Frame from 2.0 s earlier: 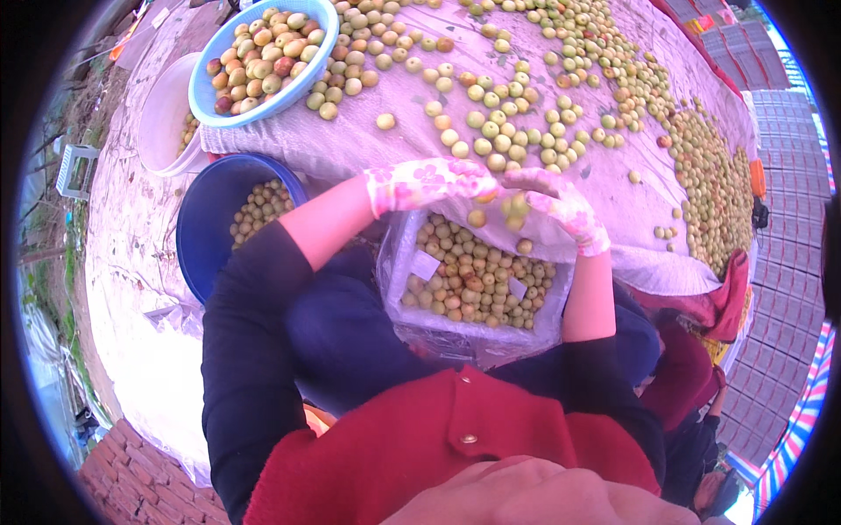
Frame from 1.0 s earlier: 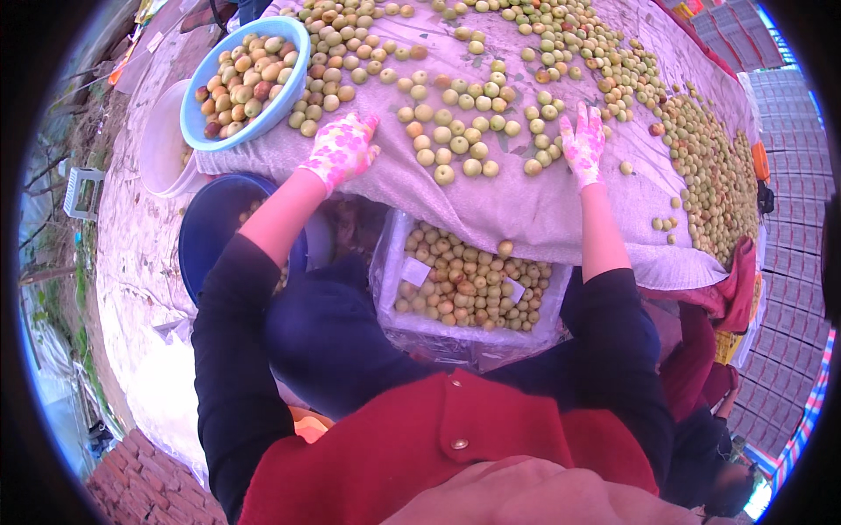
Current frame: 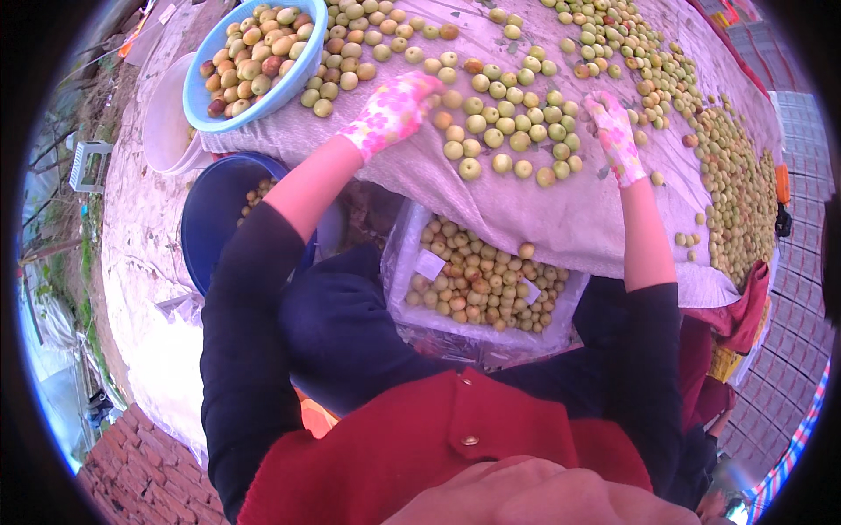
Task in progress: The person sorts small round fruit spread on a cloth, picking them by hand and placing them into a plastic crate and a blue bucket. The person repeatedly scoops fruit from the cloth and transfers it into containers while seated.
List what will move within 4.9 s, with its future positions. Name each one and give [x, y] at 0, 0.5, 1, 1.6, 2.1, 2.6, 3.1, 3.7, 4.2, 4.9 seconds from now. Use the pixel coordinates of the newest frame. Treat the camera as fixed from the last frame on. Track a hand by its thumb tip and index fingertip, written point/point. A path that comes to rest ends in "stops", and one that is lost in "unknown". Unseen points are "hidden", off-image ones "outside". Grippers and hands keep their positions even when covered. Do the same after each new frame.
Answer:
white paper slip: [530, 290] [530, 290] [530, 290] [530, 290] [530, 290] [530, 290] [530, 290] [533, 296] [535, 312] [538, 334]
handful of yellow-green fruit: hidden [521, 168] [521, 168] [484, 164] [500, 238] hidden hidden hidden hidden hidden
left hand: [427, 103]/[438, 91] [452, 101]/[445, 87] [455, 169]/[460, 155] [468, 186]/[463, 166] [492, 265]/[488, 235] [486, 214]/[485, 207] [475, 205]/[474, 197] [480, 265]/[486, 247] [450, 245]/[455, 218] [416, 229]/[397, 213]
right hand: [592, 102]/[580, 99] [589, 175]/[586, 160] [561, 172]/[566, 156] [508, 178]/[499, 159] [511, 239]/[510, 222] [519, 147]/[519, 129] [499, 185]/[494, 168] [519, 271]/[521, 264] [491, 271]/[495, 239] [569, 282]/[577, 273]

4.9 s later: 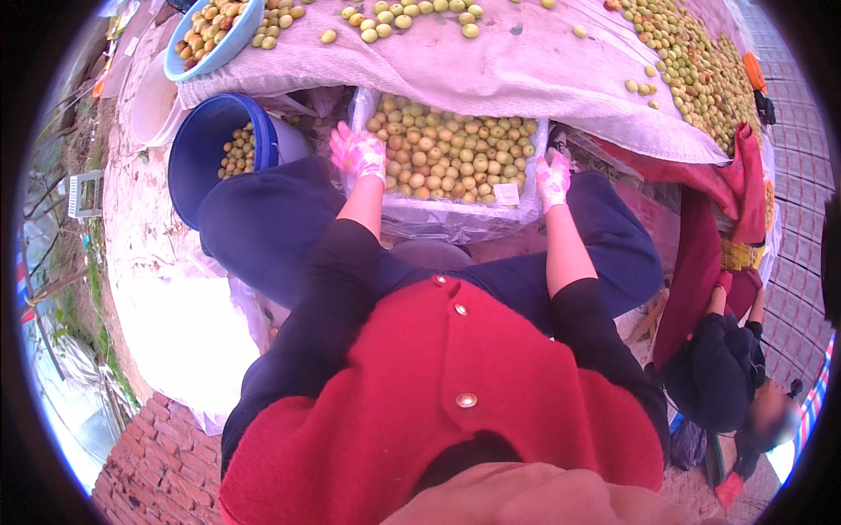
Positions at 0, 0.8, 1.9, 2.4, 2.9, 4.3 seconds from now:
plastic-lined fruit crate: [451, 157] [446, 155] [442, 151] [443, 150] [443, 154] [453, 139]
left hand: [369, 131]/[351, 123] [357, 131]/[351, 140] [350, 125]/[332, 137] [351, 125]/[334, 138] [361, 127]/[342, 140] [330, 512]/[413, 523]
right hand: [535, 157]/[542, 149] [520, 165]/[521, 167] [515, 150]/[521, 153] [517, 149]/[520, 153] [520, 151]/[525, 155] [527, 144]/[531, 144]

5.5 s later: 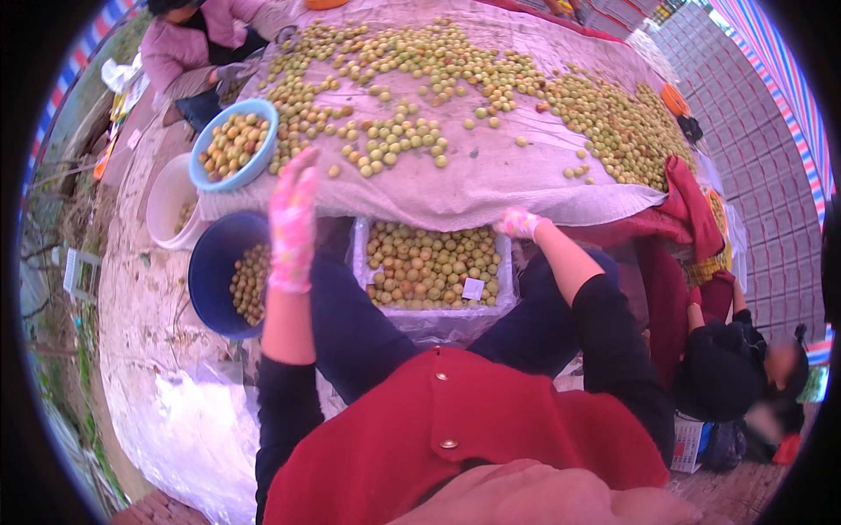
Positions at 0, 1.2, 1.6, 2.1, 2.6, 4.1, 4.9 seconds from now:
left hand: [310, 180]/[310, 158] [387, 181]/[377, 158] unknown
right hand: [494, 231]/[493, 227] [546, 108]/[549, 104] [551, 111]/[557, 107] [529, 74]/[536, 76] [471, 92]/[465, 92] [387, 91]/[379, 90] [529, 61]/[536, 62]

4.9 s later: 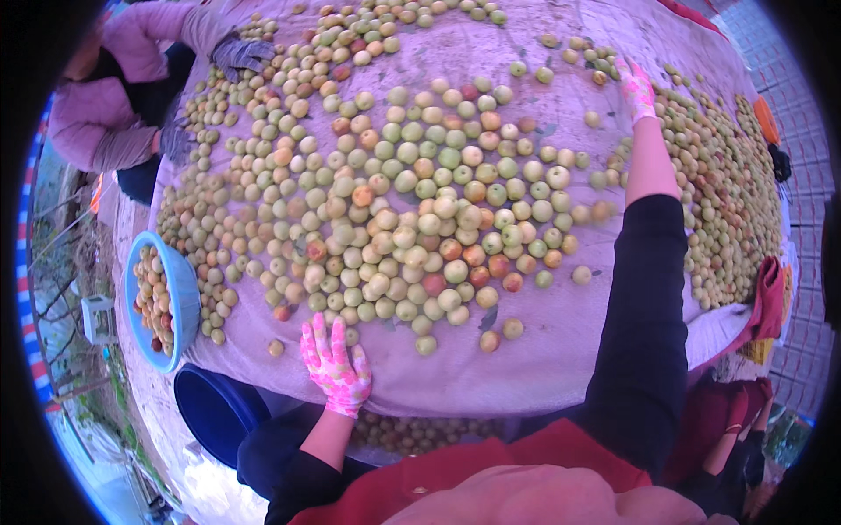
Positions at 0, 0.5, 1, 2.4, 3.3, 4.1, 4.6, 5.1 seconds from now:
small green fruit: hidden hidden hidden hidden hidden hidden [370, 453] [195, 443]
small orange-red fruit: hidden hidden hidden hidden [501, 313] [501, 313] [524, 334] [520, 332]
left hand: [357, 348]/[338, 320] [362, 344]/[344, 315] [367, 338]/[347, 306] [378, 332]/[357, 300] [379, 331]/[356, 300] [361, 344]/[359, 310] [344, 448]/[362, 432] [193, 444]/[187, 427]
right hand: [609, 58]/[617, 57] [471, 125]/[477, 91] [481, 249]/[469, 206] [398, 212]/[400, 184] [339, 221]/[344, 204] [410, 315]/[403, 286] [484, 402]/[449, 375] [493, 408]/[481, 381]

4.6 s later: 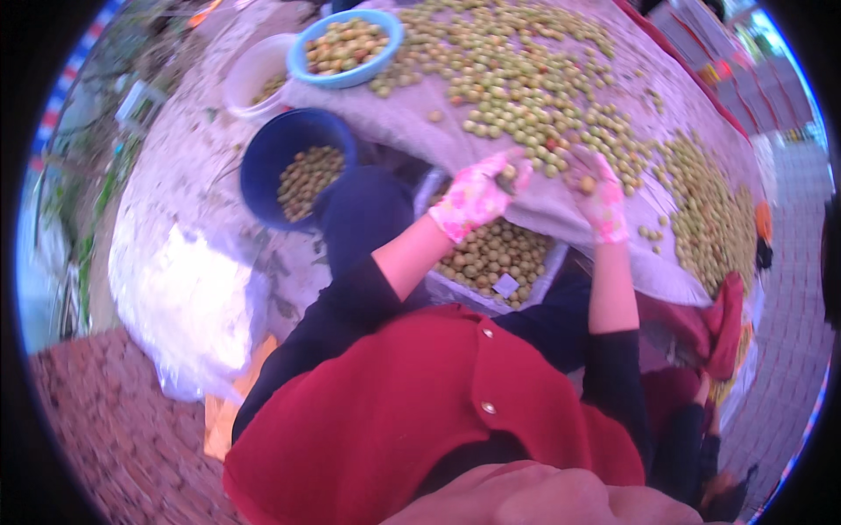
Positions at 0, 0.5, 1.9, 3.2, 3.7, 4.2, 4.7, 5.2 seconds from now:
small green fruit: [507, 173] [285, 147] hidden hidden hidden hidden hidden hidden
small orange-red fruit: [586, 185] [577, 196] [300, 159] hidden hidden hidden hidden hidden
small yellow-orange fruit: hidden hidden hidden [563, 152] [381, 140] hidden hidden hidden
left hand: [501, 154]/[518, 150] [293, 139]/[288, 132] [293, 153]/[327, 145] [558, 198]/[569, 206] [569, 202]/[582, 218] [565, 186]/[578, 203] [561, 178]/[575, 195] [561, 175]/[575, 189]
right hand: [590, 157]/[571, 146] [573, 198]/[572, 176] [561, 284]/[552, 263] [561, 155]/[566, 146] [509, 118]/[505, 105] [512, 115]/[507, 104] [512, 144]/[485, 121] [485, 118]/[483, 111]

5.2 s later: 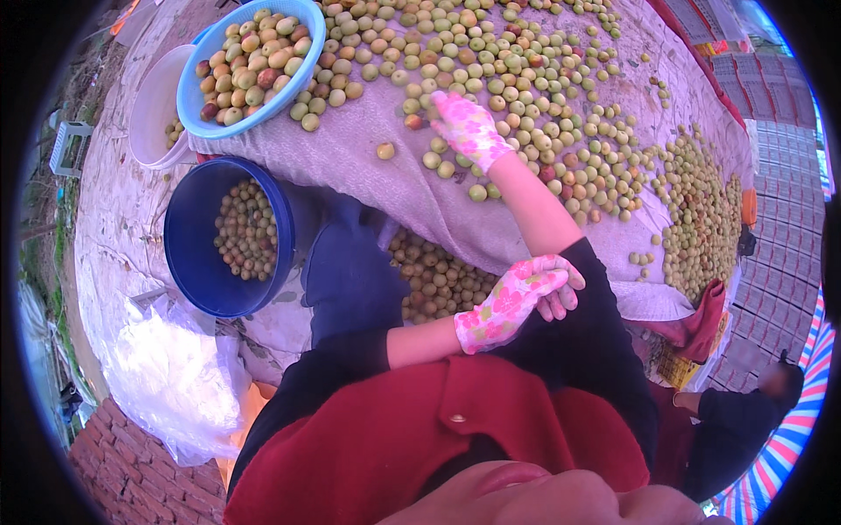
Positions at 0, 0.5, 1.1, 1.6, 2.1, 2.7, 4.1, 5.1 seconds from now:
small yellow-orange fruit: [435, 110] [227, 231] hidden hidden hidden hidden hidden hidden
handful of red and yellow fruit: hidden hidden hidden hidden hidden hidden [539, 247] [515, 266]
left hand: [562, 271]/[575, 286] [565, 291]/[582, 297] [560, 278]/[577, 279] [553, 273]/[569, 274] [550, 267]/[566, 271] [547, 265]/[563, 270] [523, 216]/[551, 210] [509, 227]/[535, 242]
right hand: [453, 130]/[450, 118] [388, 139]/[374, 113] [497, 125]/[472, 107] [522, 88]/[517, 63] [523, 56]/[531, 55] [489, 56]/[498, 55] [515, 106]/[516, 97] [524, 32]/[530, 27]

